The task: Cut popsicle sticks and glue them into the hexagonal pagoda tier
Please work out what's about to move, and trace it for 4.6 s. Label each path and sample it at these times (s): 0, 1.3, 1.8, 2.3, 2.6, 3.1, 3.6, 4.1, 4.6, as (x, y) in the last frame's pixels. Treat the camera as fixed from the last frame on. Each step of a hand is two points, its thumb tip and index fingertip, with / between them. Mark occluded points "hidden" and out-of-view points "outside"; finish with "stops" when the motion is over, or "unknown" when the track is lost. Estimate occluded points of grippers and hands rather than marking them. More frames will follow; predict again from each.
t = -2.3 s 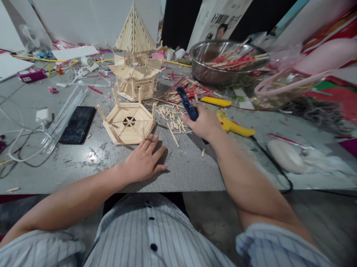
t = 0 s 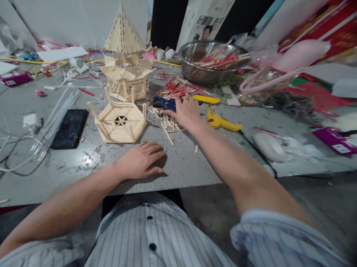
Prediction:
blue cutting pliers: (169, 105) (170, 95) stops
short wooden stick piece: (196, 149) (196, 149) (196, 149) (196, 149) (196, 149) (196, 149) (194, 149) (185, 142) hidden
left hand: (163, 172)/(165, 154) (154, 158)/(150, 160) (130, 130)/(120, 144) (134, 140)/(125, 138) (133, 142)/(128, 143) stops
right hand: (163, 110)/(176, 99) (177, 117)/(174, 118) (170, 123)/(167, 122) (167, 125)/(164, 123) (170, 124)/(168, 121) (189, 143)/(188, 141) (191, 144)/(197, 142) (187, 140)/(182, 139) (175, 124)/(173, 125)

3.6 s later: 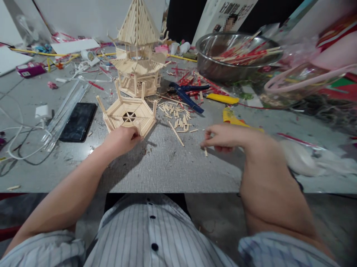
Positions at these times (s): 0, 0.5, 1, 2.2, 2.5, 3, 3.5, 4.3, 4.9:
short wooden stick piece: (206, 151) (196, 144) hidden hidden hidden hidden hidden hidden hidden
short wooden stick piece: hidden hidden hidden (166, 104) (157, 120) (146, 131) (145, 132) stops
left hand: (140, 138)/(135, 141) (140, 137)/(134, 141) (140, 137)/(136, 140) (137, 139)/(138, 141) (136, 139)/(138, 141) (136, 136)/(138, 134) (140, 136)/(141, 136) stops
right hand: (202, 145)/(209, 144) (197, 141)/(193, 139) (186, 123)/(183, 123) (168, 106)/(167, 106) (159, 123)/(158, 123) (147, 133)/(147, 133) (145, 134)/(146, 133) (145, 135)/(146, 133) (147, 137)/(147, 135)

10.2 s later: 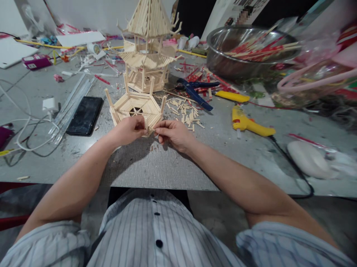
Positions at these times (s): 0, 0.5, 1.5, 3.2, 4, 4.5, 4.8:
short wooden stick piece: (152, 130) (151, 127) (169, 105) hidden hidden (168, 101) (150, 131)
right hand: (153, 131)/(155, 129) (151, 129)/(152, 128) (168, 104)/(169, 106) (141, 80)/(146, 82) (141, 81)/(145, 81) (167, 101)/(166, 102) (149, 134)/(149, 132)

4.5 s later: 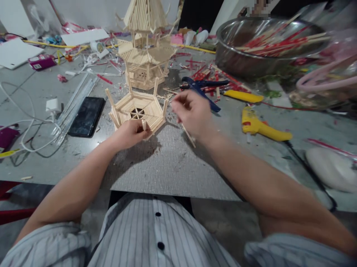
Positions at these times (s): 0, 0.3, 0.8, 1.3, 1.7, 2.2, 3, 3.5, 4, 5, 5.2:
short wooden stick piece: (171, 102) (152, 134) (151, 135) (151, 135) (151, 135) (151, 135) (152, 134) (151, 135) (151, 135) (152, 134) (156, 130)
right hand: (169, 103)/(169, 104) (150, 136)/(151, 135) (151, 137)/(151, 136) (150, 138)/(150, 135) (150, 138)/(151, 135) (150, 137)/(151, 134) (151, 136)/(152, 135) (151, 137)/(153, 134) (151, 137)/(152, 135) (152, 136)/(154, 134) (156, 133)/(158, 131)

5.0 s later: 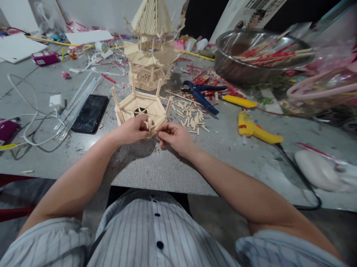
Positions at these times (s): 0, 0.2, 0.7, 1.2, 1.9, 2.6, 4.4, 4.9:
short wooden stick piece: (156, 131) (159, 129) (154, 130) (155, 130) (161, 124) (164, 85) hidden hidden
right hand: (156, 134)/(157, 132) (160, 131)/(161, 129) (152, 131)/(154, 131) (155, 132)/(156, 131) (159, 128)/(160, 128) (166, 90)/(163, 87) (139, 84)/(146, 83) (148, 88)/(146, 83)

